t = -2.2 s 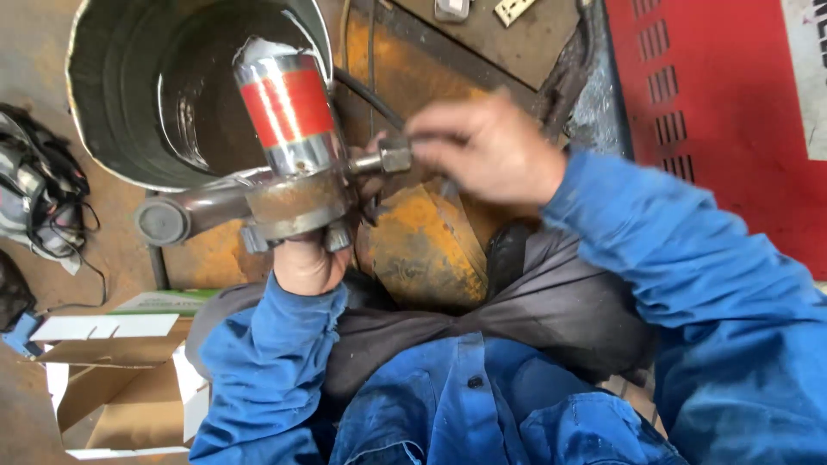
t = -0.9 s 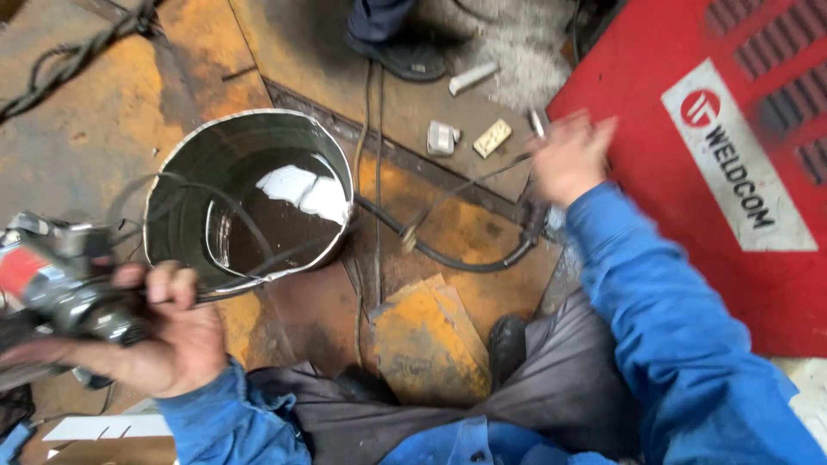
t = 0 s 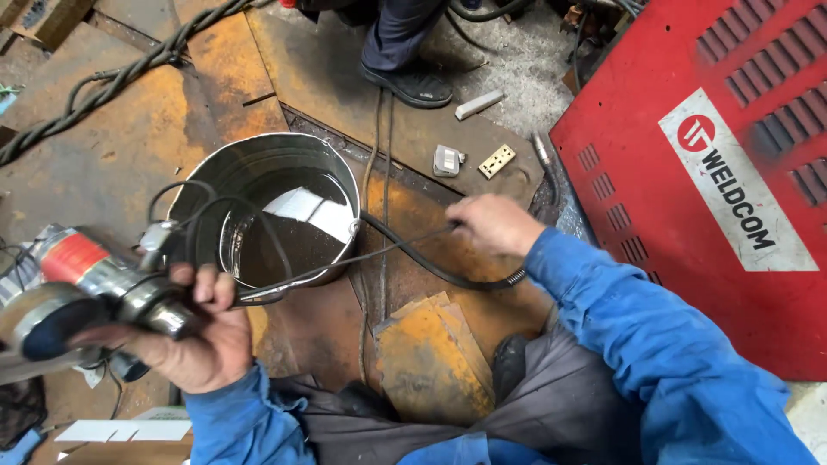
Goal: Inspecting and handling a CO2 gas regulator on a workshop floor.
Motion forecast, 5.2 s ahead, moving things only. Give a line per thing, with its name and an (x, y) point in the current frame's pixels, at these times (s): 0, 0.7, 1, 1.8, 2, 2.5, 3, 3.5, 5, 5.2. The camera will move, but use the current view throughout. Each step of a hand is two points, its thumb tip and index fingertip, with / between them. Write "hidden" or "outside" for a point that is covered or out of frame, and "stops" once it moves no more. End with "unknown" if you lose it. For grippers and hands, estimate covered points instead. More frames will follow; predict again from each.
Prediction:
chrome CO2 gas regulator with red label: (106, 287) (63, 306) (103, 289) (108, 287) (109, 286) (106, 284) (101, 288) (104, 281) (269, 259) (272, 258)
thin black power cord with plug: (368, 254) (388, 240) (386, 234) (389, 238) (389, 237) (391, 238) (391, 233) (392, 232) (393, 299) (400, 293)
left hand: (96, 347)/(164, 277) (69, 373)/(137, 306) (89, 349)/(149, 271) (88, 349)/(155, 268) (88, 347)/(157, 268) (92, 345)/(161, 277) (84, 346)/(158, 282) (89, 343)/(165, 284) (257, 300)/(306, 257) (262, 297)/(316, 267)
right hand: (453, 237)/(451, 226) (497, 208)/(500, 197) (491, 196)/(488, 182) (483, 214)/(485, 190) (480, 214)/(487, 189) (475, 219)/(483, 191) (500, 208)/(484, 187) (496, 202)/(499, 186) (451, 246)/(439, 224) (441, 248)/(429, 230)

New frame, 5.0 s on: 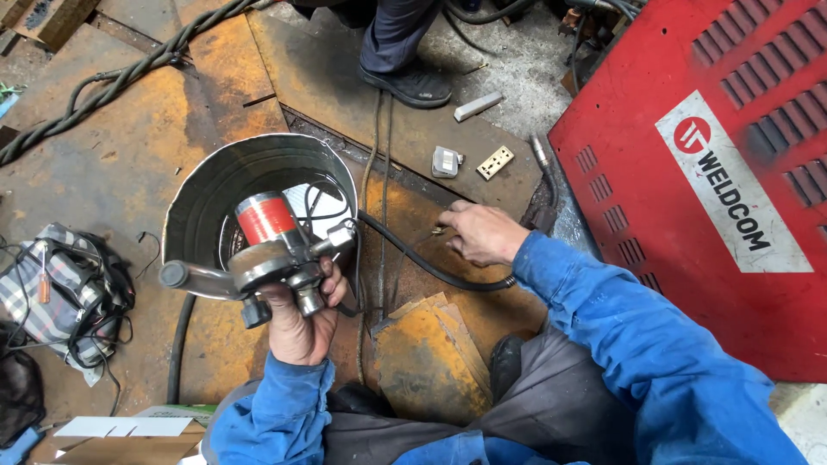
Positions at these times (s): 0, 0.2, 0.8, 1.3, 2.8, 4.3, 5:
chrome CO2 gas regulator with red label: (274, 253) (277, 253) (277, 254) (277, 253) (326, 252) (278, 262) (203, 275)
thin black power cord with plug: (395, 297) (403, 291) (409, 314) (413, 315) (409, 323) (367, 321) (401, 309)
left hand: (261, 293)/(310, 252) (267, 290)/(320, 262) (265, 293)/(316, 263) (266, 291)/(317, 267) (321, 284)/(343, 260) (254, 310)/(316, 239) (180, 335)/(247, 240)
right hand: (454, 244)/(443, 223) (444, 247)/(432, 228) (432, 245)/(424, 226) (427, 243)/(420, 226) (392, 288)/(389, 260) (409, 294)/(399, 262) (462, 315)/(450, 320)

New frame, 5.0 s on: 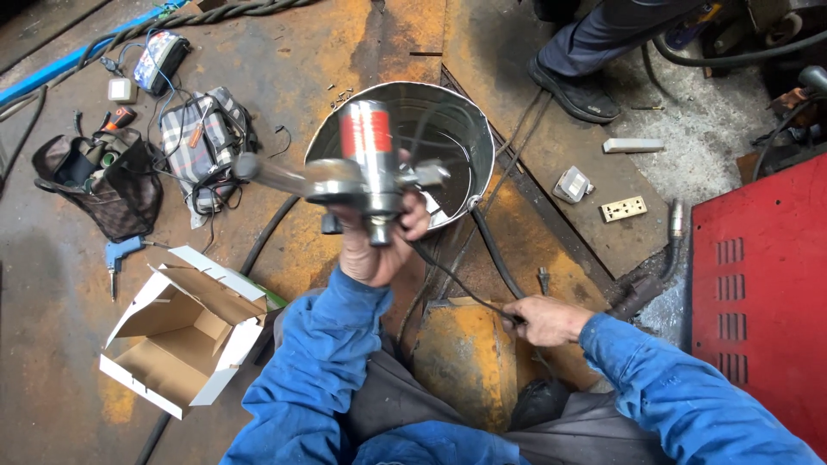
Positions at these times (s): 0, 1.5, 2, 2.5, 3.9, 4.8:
chrome CO2 gas regulator with red label: (364, 171) (456, 209) (474, 220) (480, 228) (469, 220) (484, 231)
thin black power cord with plug: (468, 292) (585, 188) (595, 221) (568, 226) (564, 225) (514, 277)
left hand: (331, 212)/(406, 159) (442, 247)/(464, 197) (460, 247)/(475, 210) (459, 250)/(491, 233) (444, 244)/(483, 245) (463, 254)/(487, 240)
right hand: (524, 330)/(507, 327) (631, 211)/(635, 203) (645, 187)/(642, 188) (580, 208)/(576, 209) (632, 191)/(625, 205) (541, 280)/(528, 259)

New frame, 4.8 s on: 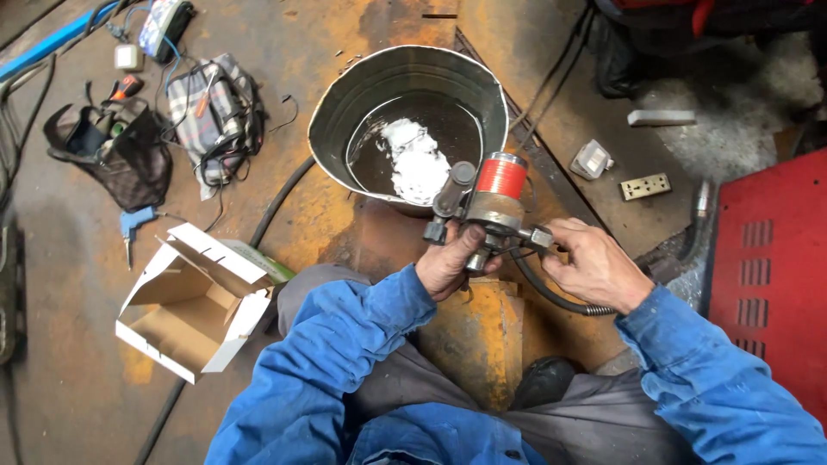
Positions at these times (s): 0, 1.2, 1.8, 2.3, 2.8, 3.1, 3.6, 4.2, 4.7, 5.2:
thin black power cord with plug: (523, 256) (540, 255) (532, 262) (538, 252) (529, 256) (526, 255) (454, 287) stops
left hand: (472, 230)/(497, 217) (465, 225)/(494, 212) (479, 235)/(504, 221) (479, 232)/(486, 201) (480, 234)/(494, 209) (481, 231)/(496, 215) (478, 223)/(486, 204) (478, 226)/(486, 200) (476, 224)/(484, 199) (478, 222)/(491, 204)
right hand: (551, 260)/(538, 238) (555, 238)/(553, 225) (552, 252)/(538, 239) (557, 233)/(549, 219) (555, 237)/(547, 194) (556, 246)/(539, 203) (531, 252)/(535, 212) (525, 247)/(537, 216) (526, 246)/(529, 215) (527, 248)/(541, 212)

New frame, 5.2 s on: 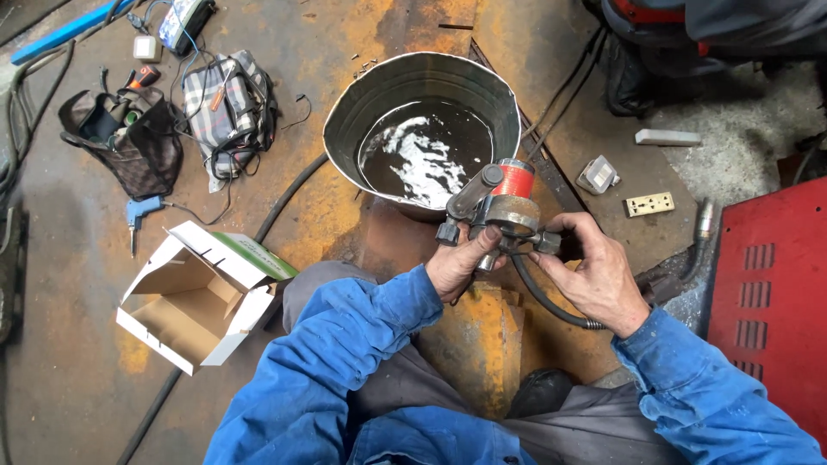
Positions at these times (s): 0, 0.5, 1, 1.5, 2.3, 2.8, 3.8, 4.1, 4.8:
chrome CO2 gas regulator with red label: (509, 209) (504, 208) (506, 209) (506, 208) (501, 209) (508, 210) (504, 217) (501, 220) (488, 218)
left hand: (491, 229)/(502, 213) (485, 225)/(502, 220) (491, 234)/(499, 215) (488, 231)/(501, 215) (451, 207)/(507, 235) (465, 215)/(506, 227) (477, 206)/(503, 218) (472, 208)/(497, 223) (461, 203)/(497, 226)
right hand: (537, 258)/(553, 225) (538, 252)/(542, 225) (538, 252)/(546, 228) (536, 253)/(554, 223) (533, 253)/(546, 223) (540, 249)/(541, 225) (535, 255)/(538, 229) (531, 258)/(536, 230) (520, 268)/(531, 229)

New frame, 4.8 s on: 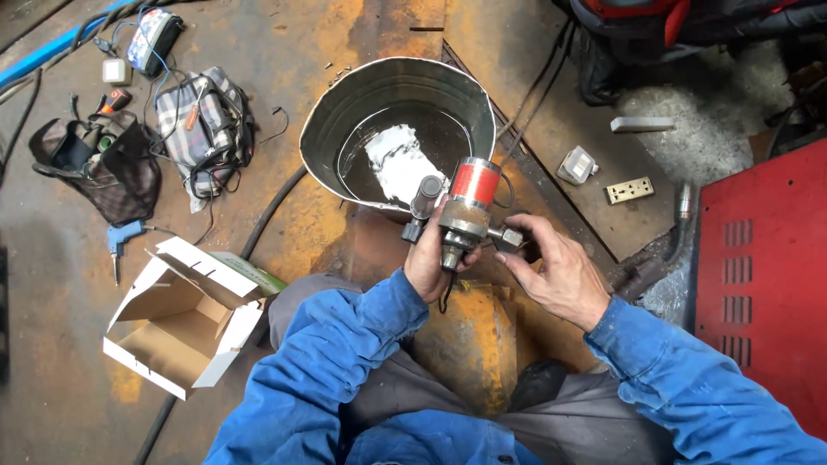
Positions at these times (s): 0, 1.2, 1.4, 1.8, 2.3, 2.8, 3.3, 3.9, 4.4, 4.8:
left hand: (438, 200)/(476, 219) (427, 195)/(471, 216) (427, 194)/(472, 218) (427, 194)/(471, 217) (427, 195)/(473, 215) (425, 194)/(471, 215) stops

